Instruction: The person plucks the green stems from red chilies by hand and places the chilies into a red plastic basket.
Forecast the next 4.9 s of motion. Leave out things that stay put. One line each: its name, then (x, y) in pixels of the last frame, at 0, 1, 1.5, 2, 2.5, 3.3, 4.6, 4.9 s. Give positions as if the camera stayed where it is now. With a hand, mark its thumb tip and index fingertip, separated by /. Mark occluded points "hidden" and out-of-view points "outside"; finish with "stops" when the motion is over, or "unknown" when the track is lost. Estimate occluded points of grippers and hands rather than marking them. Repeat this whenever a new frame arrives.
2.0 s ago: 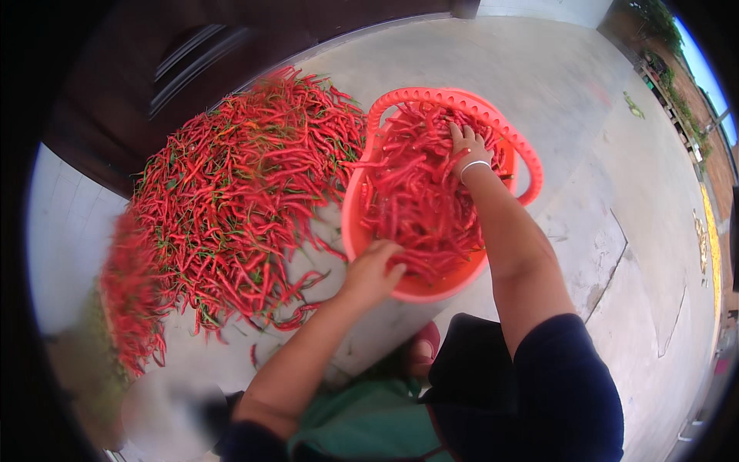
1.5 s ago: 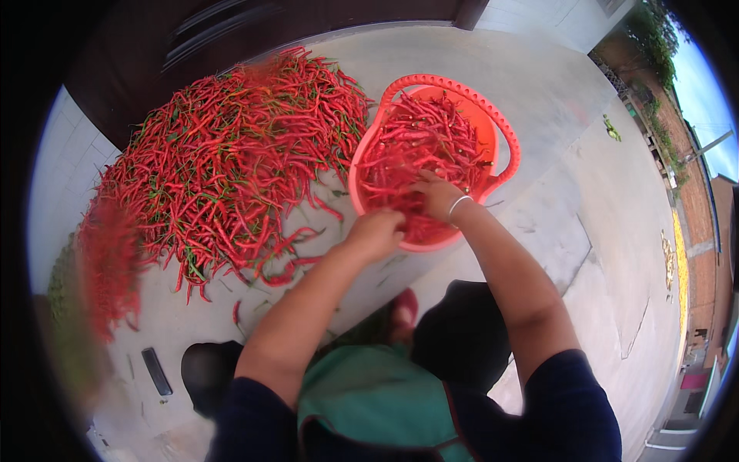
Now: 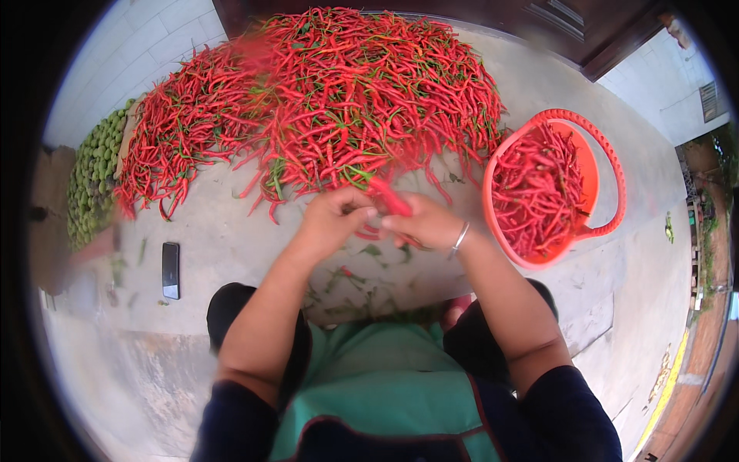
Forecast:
bunch of red chilies: (390, 199) (404, 225) (407, 240) (419, 213) (402, 194) (412, 201) (398, 236) (402, 217)
left hand: (375, 213)/(374, 210) (383, 227)/(375, 230) (387, 227)/(385, 231) (387, 263)/(387, 260) (379, 249)/(379, 233) (354, 243)/(353, 234) (378, 254)/(375, 249) (362, 215)/(357, 214)
right hand: (384, 219)/(380, 218) (405, 251)/(407, 253) (412, 265)/(420, 270) (414, 238)/(418, 239) (402, 206)/(409, 201) (400, 217)/(404, 212) (387, 261)/(387, 257) (388, 233)/(389, 226)

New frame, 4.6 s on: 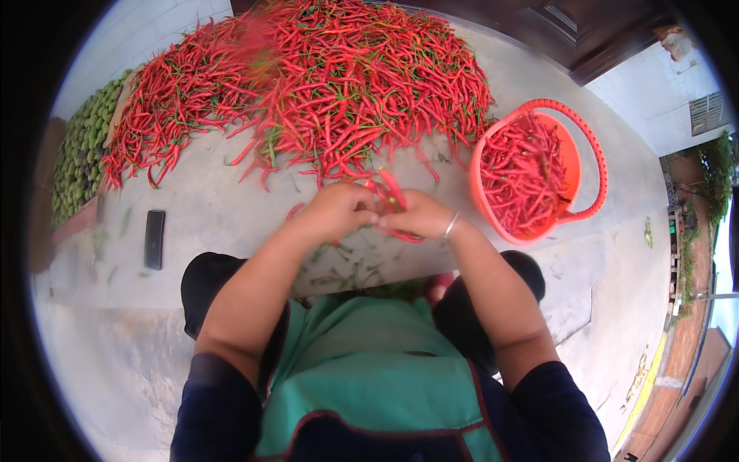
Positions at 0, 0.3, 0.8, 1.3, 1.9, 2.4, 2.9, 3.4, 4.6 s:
bunch of red chilies: (391, 199) (395, 182) (431, 162) hidden hidden hidden hidden hidden hidden
bunch of red chilies: hidden hidden hidden hidden hidden (356, 204) (392, 185) (401, 207) (417, 160)
left hand: (371, 216)/(368, 212) (356, 178)/(352, 177) (392, 204)/(391, 209) (406, 225)/(408, 219) (343, 233)/(339, 228) (330, 205)/(326, 201) (364, 179)/(366, 179) (390, 205)/(389, 204) (379, 185)/(381, 198)
right hand: (380, 222)/(380, 219) (381, 196)/(382, 191) (416, 154)/(417, 151) (530, 151)/(515, 152) (425, 185)/(431, 180) (358, 218)/(366, 211) (392, 179)/(384, 185) (400, 205)/(391, 215) (398, 162)/(394, 162)

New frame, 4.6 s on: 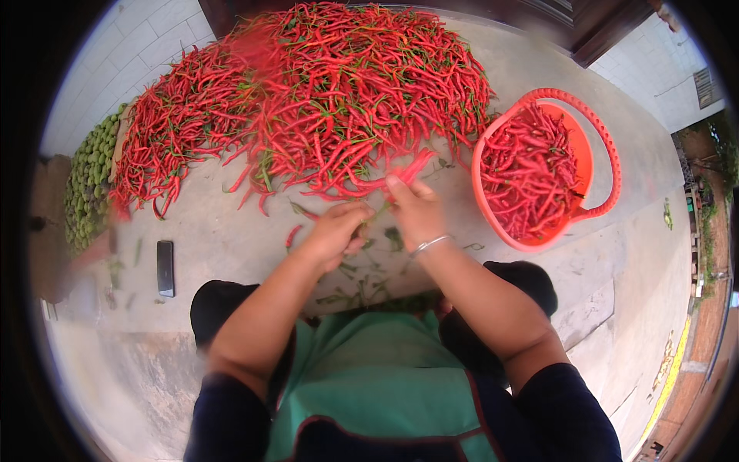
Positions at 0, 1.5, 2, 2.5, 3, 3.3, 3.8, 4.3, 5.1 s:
long orange-red chili: hidden (352, 212) (358, 175) (369, 181) (382, 168) (376, 173) (389, 197) (371, 197) hidden
dark red-green chili: hidden hidden (369, 202) (407, 175) (420, 169) (427, 173) (401, 182) (390, 192) hidden
left hand: (369, 205)/(373, 218) (350, 224)/(341, 217) (346, 213)/(360, 204) (364, 207)/(377, 212) (373, 205)/(376, 219) (372, 213)/(372, 230) (383, 258)/(384, 245) (300, 241)/(292, 238) (394, 254)/(396, 243)
right hand: (385, 179)/(383, 179) (375, 228)/(377, 220) (359, 217)/(353, 228) (386, 186)/(383, 182) (391, 180)/(379, 188) (389, 189)/(380, 194) (379, 204)/(381, 222) (362, 221)/(361, 222) (535, 147)/(506, 149)

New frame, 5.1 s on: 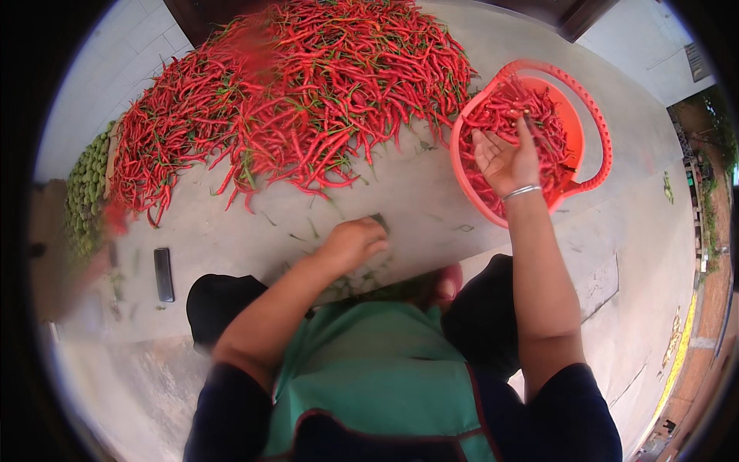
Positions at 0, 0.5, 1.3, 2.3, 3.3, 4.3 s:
bunch of red chilies: hidden hidden (359, 203) (369, 203) (364, 225) hidden
left hand: (377, 241)/(378, 230) (333, 159)/(318, 139) (344, 203)/(352, 194) (332, 193)/(335, 198) (345, 204)/(347, 207) (339, 236)/(334, 231)
right hand: (512, 120)/(483, 125) (385, 189)/(383, 169) (349, 184)/(345, 186) (363, 214)/(353, 210) (367, 246)/(372, 249) (379, 210)/(381, 204)

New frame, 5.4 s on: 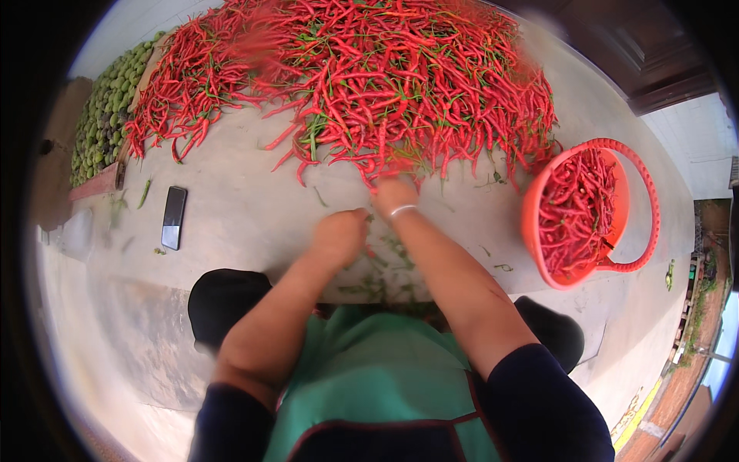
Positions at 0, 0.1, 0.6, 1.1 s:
bunch of red chilies: (381, 179) (381, 179) (458, 189) (499, 212)
left hand: (362, 222)/(358, 222) (362, 213)/(360, 214) (429, 211)/(434, 224) (458, 252)/(456, 252)
right hand: (375, 193)/(382, 188) (370, 192)/(378, 187) (451, 181)/(457, 188) (503, 197)/(495, 204)

